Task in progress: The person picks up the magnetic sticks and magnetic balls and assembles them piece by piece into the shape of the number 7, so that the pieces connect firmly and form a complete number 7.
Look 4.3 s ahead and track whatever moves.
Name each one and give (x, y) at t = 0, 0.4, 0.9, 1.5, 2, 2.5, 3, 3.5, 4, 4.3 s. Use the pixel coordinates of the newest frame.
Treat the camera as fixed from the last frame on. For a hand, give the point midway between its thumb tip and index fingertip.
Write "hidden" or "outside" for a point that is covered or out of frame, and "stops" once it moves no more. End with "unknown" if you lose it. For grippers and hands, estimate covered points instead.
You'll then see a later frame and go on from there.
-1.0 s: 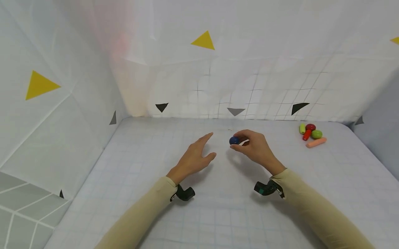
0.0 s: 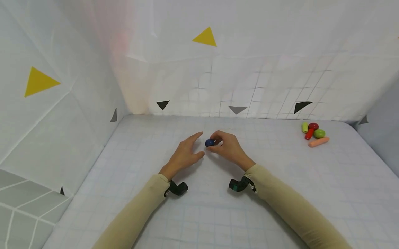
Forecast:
left hand: (208, 143) (208, 144) (215, 146) (214, 142) stops
right hand: (213, 145) (210, 146) (234, 140) (242, 145) (241, 147) (241, 147) (242, 144) (251, 138) (263, 134) (270, 132)

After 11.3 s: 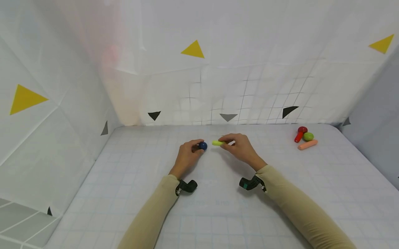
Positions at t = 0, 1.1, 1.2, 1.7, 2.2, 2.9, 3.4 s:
right hand: (224, 143) (219, 146) (219, 146) (227, 147) (236, 146) (243, 144) (257, 137)

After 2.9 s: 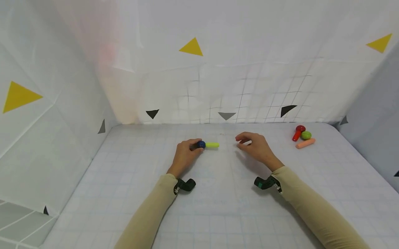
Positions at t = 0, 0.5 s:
right hand: (241, 142) (255, 136)

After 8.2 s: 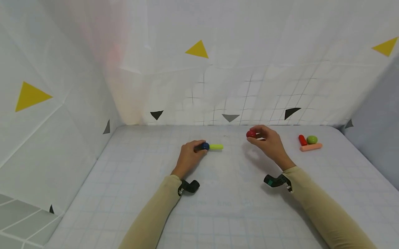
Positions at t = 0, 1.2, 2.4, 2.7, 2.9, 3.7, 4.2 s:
red magnetic ball: (251, 134) (236, 142) (227, 146) stops
right hand: (253, 134) (239, 142) (231, 146) (231, 147) (231, 147) (238, 144) (256, 138)

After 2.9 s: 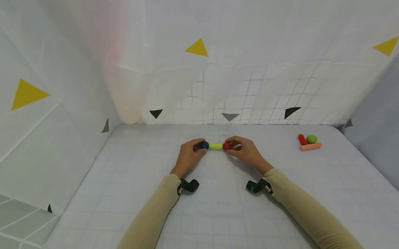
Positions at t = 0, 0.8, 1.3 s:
right hand: (231, 147) (238, 143) (256, 137)

